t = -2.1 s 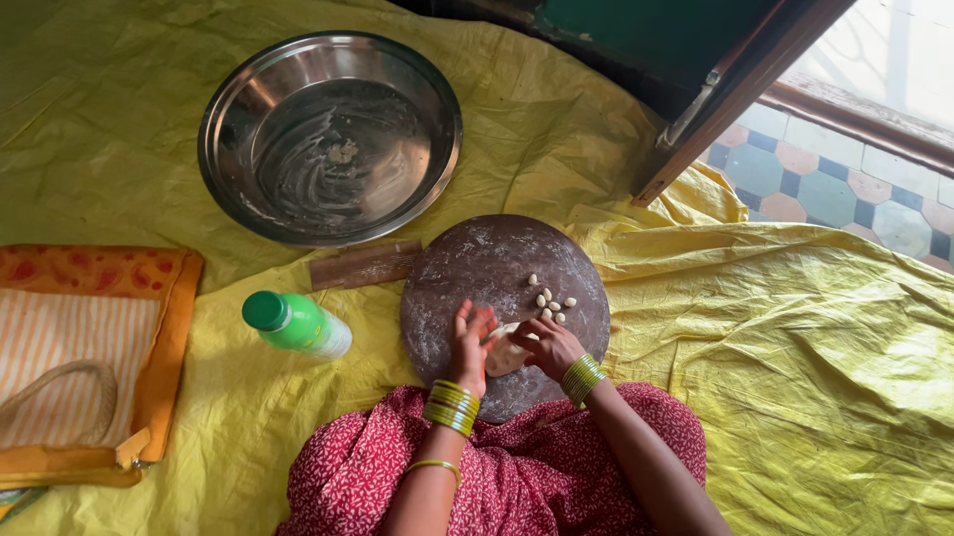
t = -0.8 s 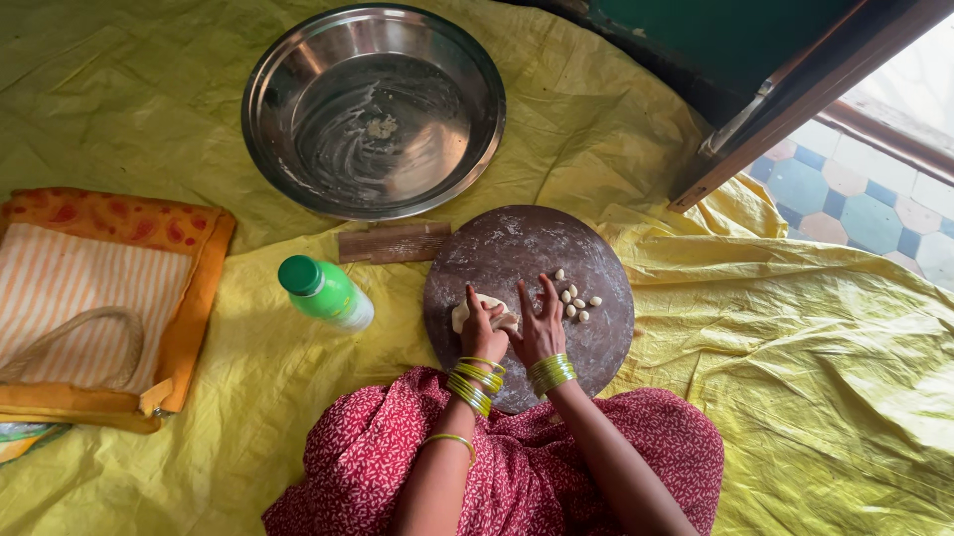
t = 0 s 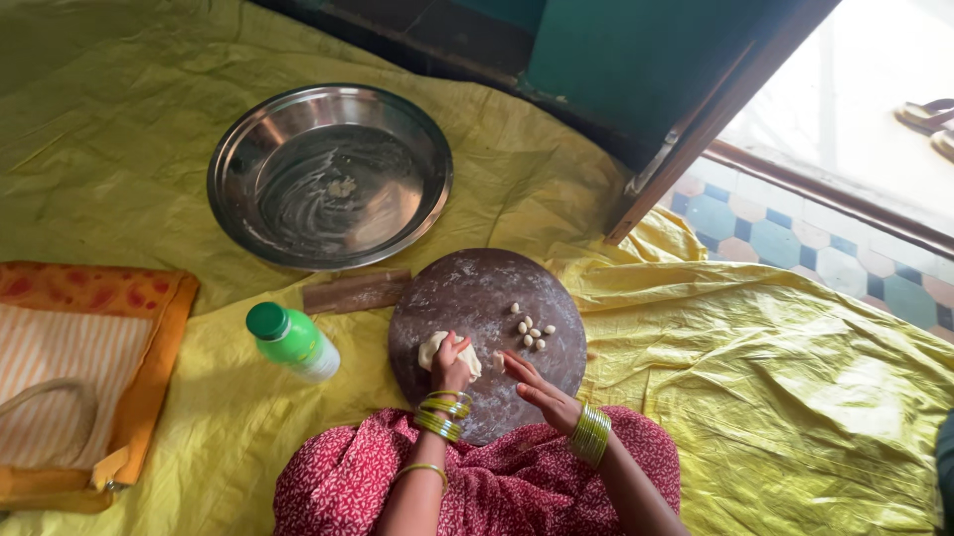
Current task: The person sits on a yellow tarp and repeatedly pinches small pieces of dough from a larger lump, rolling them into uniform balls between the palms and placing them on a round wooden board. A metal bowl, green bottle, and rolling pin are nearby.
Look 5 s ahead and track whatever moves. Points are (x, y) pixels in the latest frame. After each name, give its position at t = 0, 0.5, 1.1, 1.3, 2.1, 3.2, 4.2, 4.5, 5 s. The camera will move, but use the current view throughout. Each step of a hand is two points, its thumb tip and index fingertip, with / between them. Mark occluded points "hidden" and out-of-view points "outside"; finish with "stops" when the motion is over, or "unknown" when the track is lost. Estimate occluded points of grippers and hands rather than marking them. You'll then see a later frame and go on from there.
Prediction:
small dough ball: (499, 359) hidden hidden hidden hidden (507, 368) (516, 365) (516, 370) (509, 374)
left hand: (464, 353)/(449, 329) (465, 331)/(484, 314) (496, 356)/(524, 350) (473, 348)/(505, 336) (428, 340)/(473, 315) (485, 348)/(512, 346) (515, 364)/(519, 363) (518, 372)/(517, 362) (511, 369)/(506, 355)
right hand: (519, 389)/(501, 363) (491, 415)/(477, 396) (511, 325)/(534, 311) (496, 348)/(516, 314) (450, 413)/(481, 358) (512, 373)/(512, 359) (521, 369)/(521, 356) (522, 373)/(520, 367) (520, 383)/(521, 387)

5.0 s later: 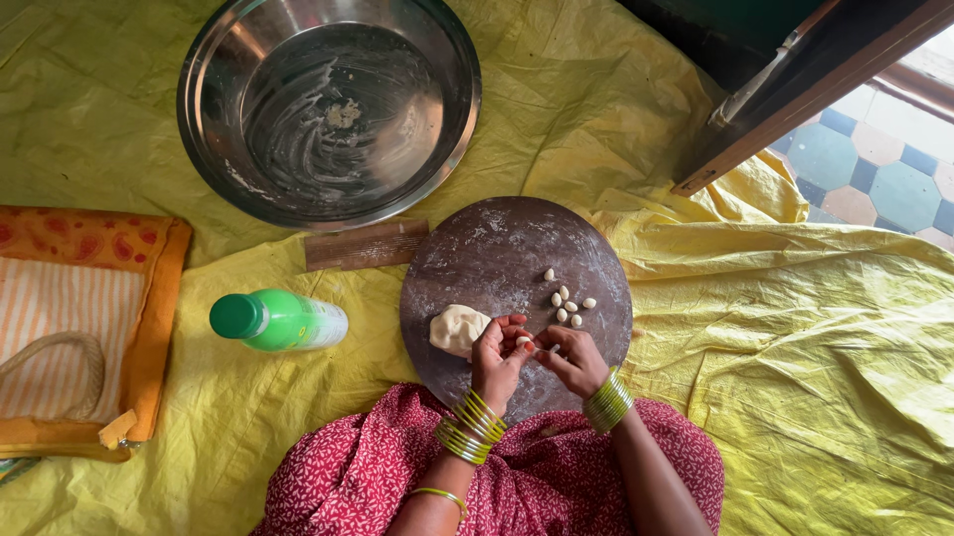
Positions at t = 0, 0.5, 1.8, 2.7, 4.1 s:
small dough ball: (525, 342) (455, 323) hidden (560, 298) hidden
left hand: (527, 337)/(522, 319) (436, 306)/(446, 294) (498, 313)/(524, 299) (406, 313)/(443, 279) (490, 353)/(484, 311)
right hand: (536, 356)/(537, 356) (486, 403)/(485, 335) (497, 385)/(514, 325) (551, 304)/(546, 304) (508, 338)/(503, 326)

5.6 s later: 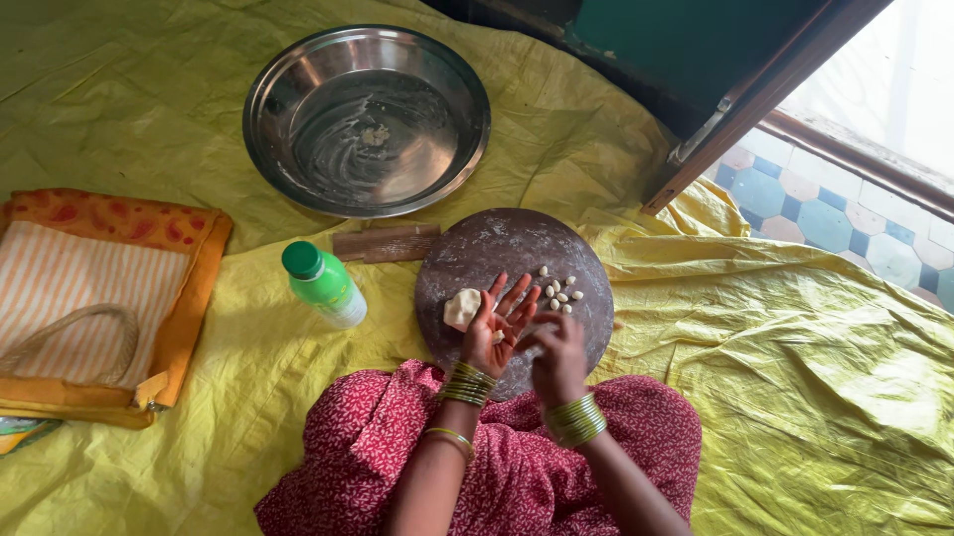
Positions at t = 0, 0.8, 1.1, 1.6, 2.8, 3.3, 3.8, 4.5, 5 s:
small dough ball: (498, 337) hidden hidden hidden (526, 372) (535, 371) (543, 311) (539, 320) (530, 329)
left hand: (476, 290)/(506, 272) (494, 305)/(528, 292) (464, 304)/(508, 282) (463, 299)/(499, 277) (491, 303)/(499, 293) (507, 314)/(511, 308) (531, 318)/(532, 316) (532, 318)/(536, 318) (535, 333)/(537, 327)
right hand: (538, 341)/(517, 334) (517, 296)/(547, 266) (459, 356)/(487, 309) (478, 345)/(503, 303) (558, 325)/(553, 321) (530, 373)/(529, 360) (545, 317)/(546, 296) (537, 324)/(537, 314) (543, 335)/(542, 334)

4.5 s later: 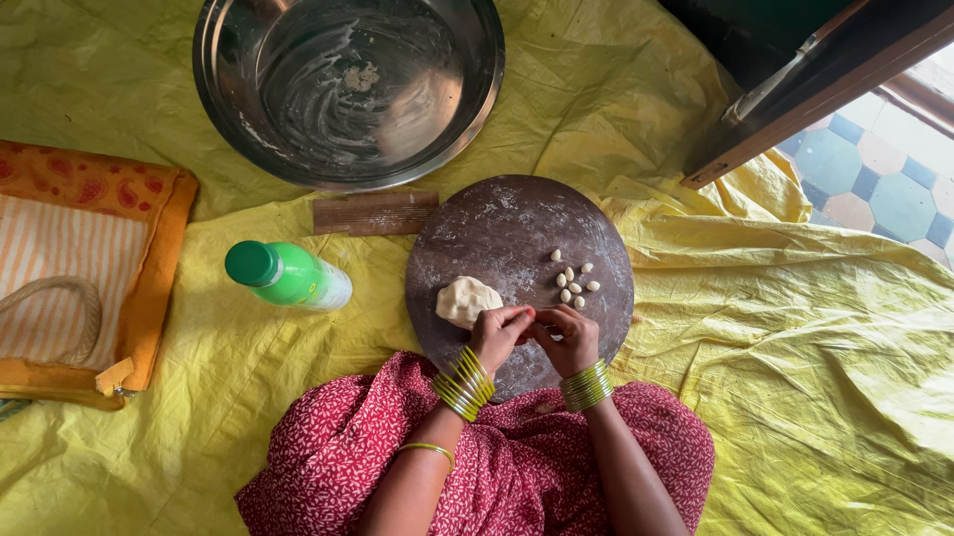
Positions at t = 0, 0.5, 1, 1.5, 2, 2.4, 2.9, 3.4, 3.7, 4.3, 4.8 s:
small dough ball: (534, 317) (523, 325) (470, 290) (515, 327) hidden hidden hidden (550, 280) (543, 289) (524, 310) (526, 316)
left hand: (527, 311)/(533, 308) (530, 326)/(532, 320) (461, 290)/(475, 269) (492, 297)/(530, 300) (520, 318)/(546, 310) (423, 288)/(480, 257) (423, 290)/(473, 268) (482, 283)/(495, 278) (515, 298)/(528, 307) (521, 306)/(526, 300) (529, 318)/(532, 308)
right hand: (531, 322)/(533, 310) (538, 332)/(538, 329) (489, 358)/(497, 306) (540, 318)/(552, 291) (528, 320)/(544, 267) (456, 372)/(456, 315) (573, 287)/(570, 284) (565, 277)/(558, 266) (543, 303)/(542, 293) (532, 315)/(528, 304) (532, 322)/(534, 315)

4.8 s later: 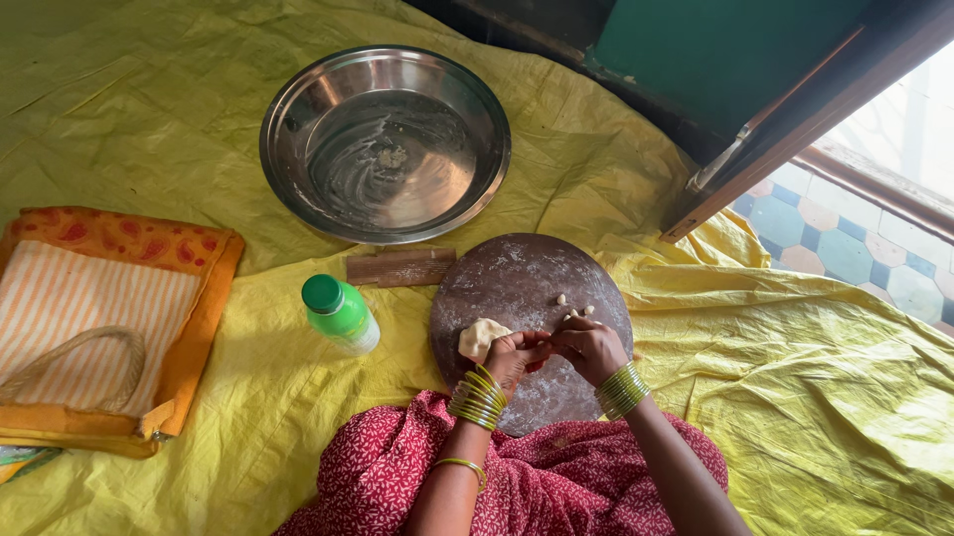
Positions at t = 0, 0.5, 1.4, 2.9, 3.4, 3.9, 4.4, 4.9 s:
small dough ball: (546, 341) (524, 333) (489, 321) hidden hidden hidden hidden hidden
left hand: (546, 345)/(547, 338) (507, 320)/(510, 313) (475, 314)/(489, 307) (429, 318)/(461, 290) (432, 317)/(455, 293) (509, 329)/(498, 310) (503, 370)/(516, 334) (517, 356)/(519, 334)
right hand: (551, 346)/(552, 341) (559, 333)/(554, 335) (516, 355)/(510, 346) (494, 364)/(485, 357) (579, 305)/(581, 292) (512, 356)/(524, 343) (532, 373)/(535, 368) (594, 388)/(625, 330)

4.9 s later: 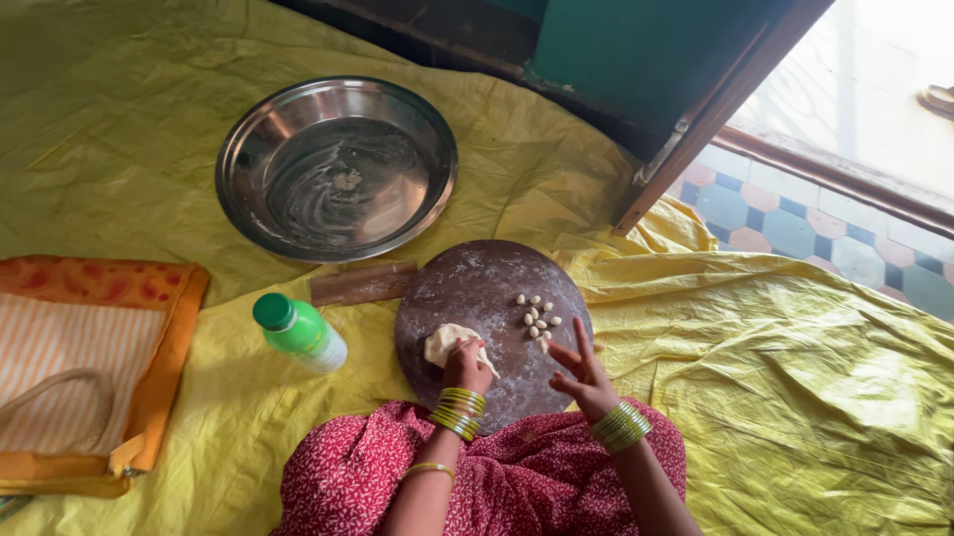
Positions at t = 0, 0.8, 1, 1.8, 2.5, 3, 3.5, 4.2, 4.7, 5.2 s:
left hand: (484, 360)/(484, 339) (461, 339)/(499, 318) (459, 339)/(497, 320) (470, 334)/(507, 319) (462, 340)/(498, 322) (413, 347)/(447, 324) (489, 340)/(498, 342) (512, 362)/(506, 351) (498, 352)/(510, 356) (516, 364)/(517, 359)
right hand: (552, 379)/(578, 322) (439, 379)/(443, 335) (451, 336)/(458, 306) (472, 313)/(486, 285) (456, 326)/(466, 291) (508, 365)/(495, 363) (544, 355)/(537, 333) (517, 370)/(518, 348) (526, 362)/(525, 355) (525, 365)/(520, 350)

